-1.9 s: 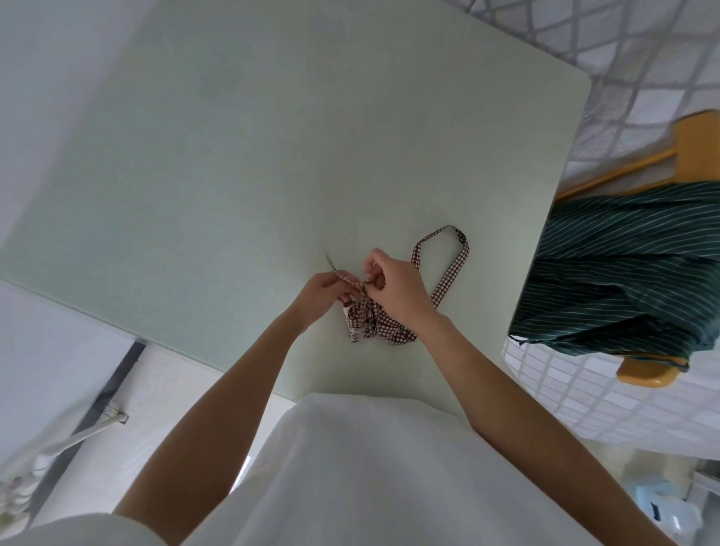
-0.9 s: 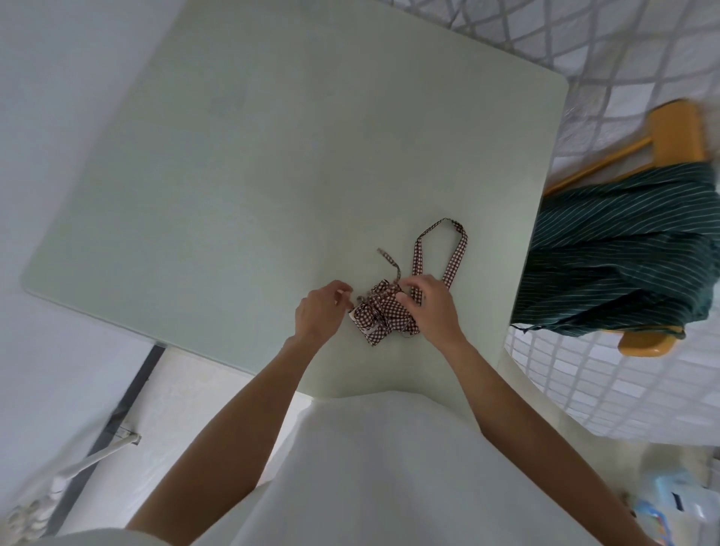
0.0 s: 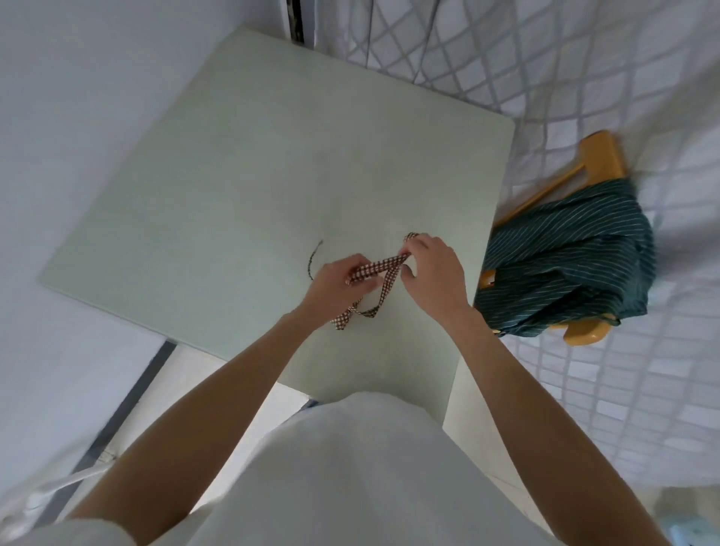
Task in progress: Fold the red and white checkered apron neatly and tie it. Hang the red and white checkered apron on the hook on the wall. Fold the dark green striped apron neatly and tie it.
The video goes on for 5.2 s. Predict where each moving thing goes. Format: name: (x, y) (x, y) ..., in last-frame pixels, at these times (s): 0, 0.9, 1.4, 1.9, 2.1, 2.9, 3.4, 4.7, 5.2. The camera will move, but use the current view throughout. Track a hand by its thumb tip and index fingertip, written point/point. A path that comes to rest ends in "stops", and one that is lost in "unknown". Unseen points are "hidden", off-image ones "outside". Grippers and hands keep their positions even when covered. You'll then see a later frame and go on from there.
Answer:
red and white checkered apron: (366, 281) (101, 290) outside hidden hidden hidden outside outside outside
left hand: (380, 278)/(375, 277) outside unknown
right hand: (406, 265)/(399, 252) outside unknown

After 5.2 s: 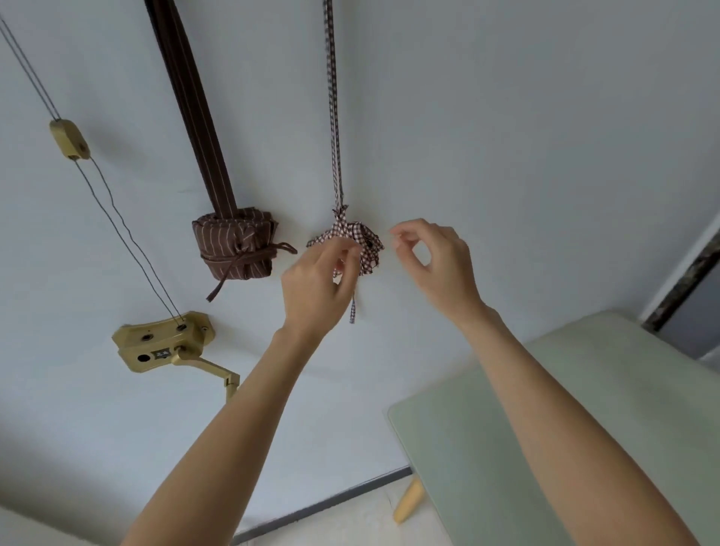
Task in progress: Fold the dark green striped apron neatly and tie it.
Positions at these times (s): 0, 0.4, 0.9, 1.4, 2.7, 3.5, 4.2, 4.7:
left hand: (348, 245)/(354, 249) (491, 472)/(496, 471) outside unknown
right hand: (400, 238)/(398, 234) (557, 513)/(548, 506) outside unknown

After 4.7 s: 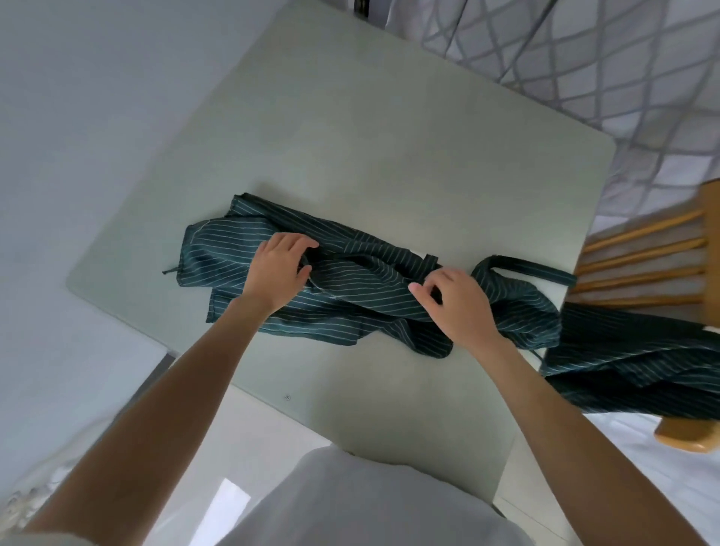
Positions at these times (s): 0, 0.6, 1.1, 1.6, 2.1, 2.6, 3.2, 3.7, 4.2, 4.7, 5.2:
dark green striped apron: (360, 281) (354, 284) (393, 207) (388, 231) (385, 217) (389, 193) (383, 212) (372, 232) (375, 237) (391, 291) (396, 343)
left hand: (309, 264)/(314, 240) (298, 249)/(291, 240) (341, 61)/(344, 40) (363, 157)/(344, 132) (373, 153)/(360, 118) (365, 202)/(357, 199) (321, 321)/(322, 315) (315, 323)/(316, 323) (317, 342)/(314, 328) (290, 409)/(298, 400) (332, 433)/(329, 423)
right hand: (413, 284)/(427, 296) (403, 234)/(398, 244) (498, 62)/(491, 60) (412, 166)/(424, 139) (407, 174)/(427, 126) (401, 200)/(406, 197) (416, 299)/(414, 290) (335, 361)/(358, 330) (433, 328)/(425, 323) (466, 401)/(460, 393) (474, 411)/(467, 415)

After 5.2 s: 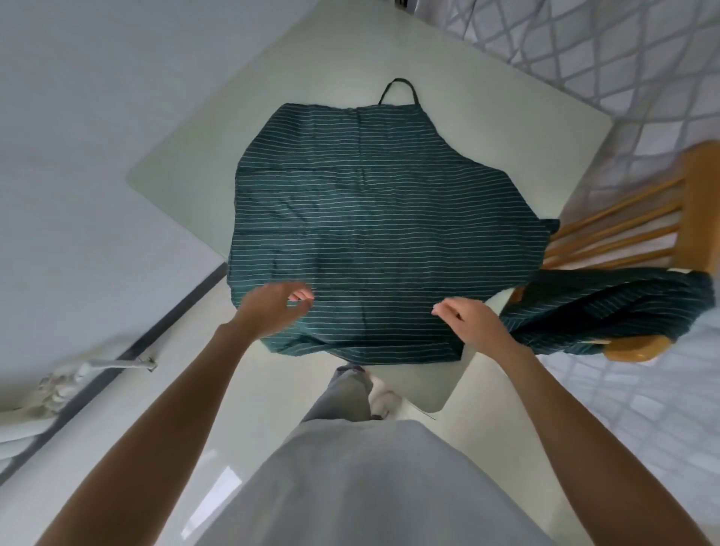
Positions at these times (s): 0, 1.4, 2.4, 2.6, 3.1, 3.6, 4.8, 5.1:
dark green striped apron: (377, 236) (370, 224) (388, 264) (388, 264) (392, 268) (394, 268) (375, 222) (376, 224)
left hand: (312, 299)/(313, 298) (491, 237)/(478, 203) (317, 185)/(302, 174) (268, 167)/(250, 164) (270, 122)/(278, 139) (237, 126)/(230, 107) (383, 361)/(378, 341) (293, 355)/(306, 345)
right hand: (437, 304)/(433, 315) (566, 171)/(563, 157) (381, 179)/(370, 173) (343, 176)/(335, 160) (322, 188)/(322, 162) (321, 187)/(320, 160) (431, 355)/(432, 346) (453, 359)/(453, 356)

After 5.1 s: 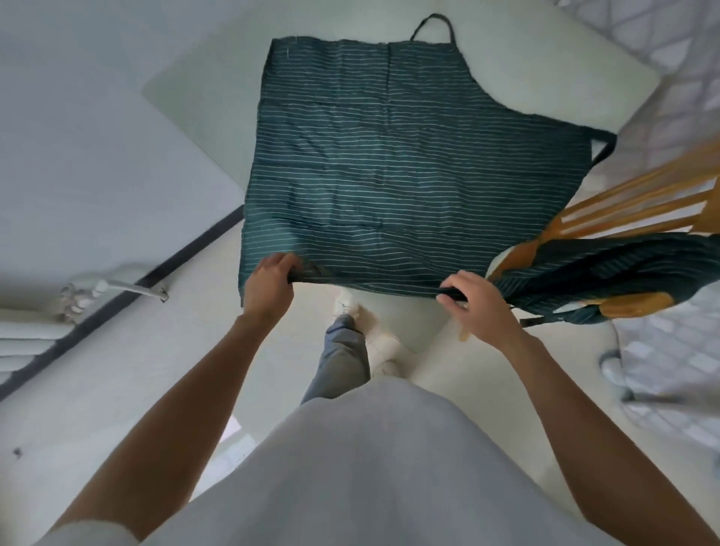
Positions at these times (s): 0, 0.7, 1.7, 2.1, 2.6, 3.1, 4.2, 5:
dark green striped apron: (388, 169) (391, 186) (384, 174) (385, 168) (390, 172) (382, 151) (405, 131) (408, 148)
left hand: (285, 273)/(299, 267) (266, 199)/(271, 197) (297, 63)/(292, 70) (322, 73)/(324, 62) (455, 178)/(453, 136) (434, 192)/(438, 145) (516, 88)/(514, 66) (503, 204)/(505, 167)
right hand: (441, 294)/(442, 293) (477, 224)/(472, 216) (440, 63)/(442, 69) (437, 75)/(443, 59) (512, 198)/(530, 178) (555, 148)/(551, 146) (611, 143)/(612, 145) (617, 189)/(615, 189)

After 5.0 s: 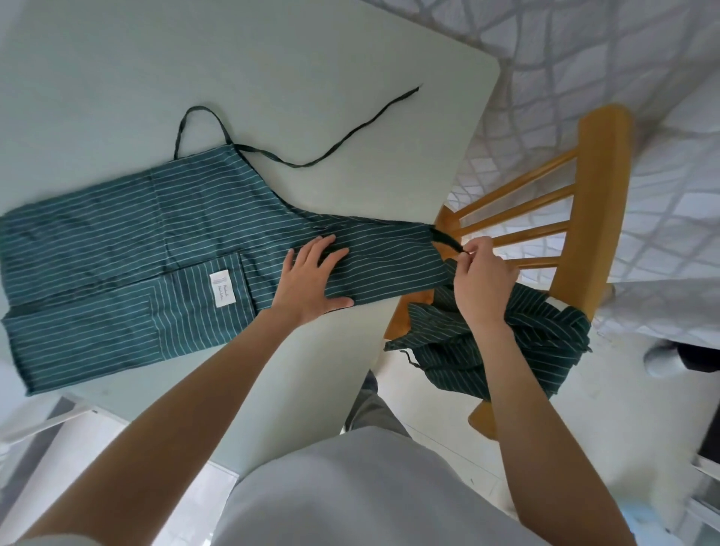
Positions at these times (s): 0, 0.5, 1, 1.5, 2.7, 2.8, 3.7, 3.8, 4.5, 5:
dark green striped apron: (219, 270) (219, 261) (220, 259) (205, 262) (140, 309) (146, 301) (177, 277) (170, 279) (181, 274) (187, 272)
left hand: (353, 297)/(345, 247) (315, 229)/(315, 217) (302, 212)/(298, 194) (195, 367)/(173, 337) (33, 369)/(45, 362) (18, 341)/(25, 333) (54, 285)/(48, 269) (89, 274)/(83, 258) (192, 313)/(207, 274) (256, 292)/(232, 245)
right hand: (466, 252)/(465, 250) (417, 229)/(423, 224) (404, 212)/(393, 186) (261, 357)/(244, 335) (224, 290)/(228, 287) (210, 257)/(219, 252) (209, 219)/(220, 205) (227, 243)/(239, 223) (360, 200)/(378, 201) (373, 231)/(387, 210)

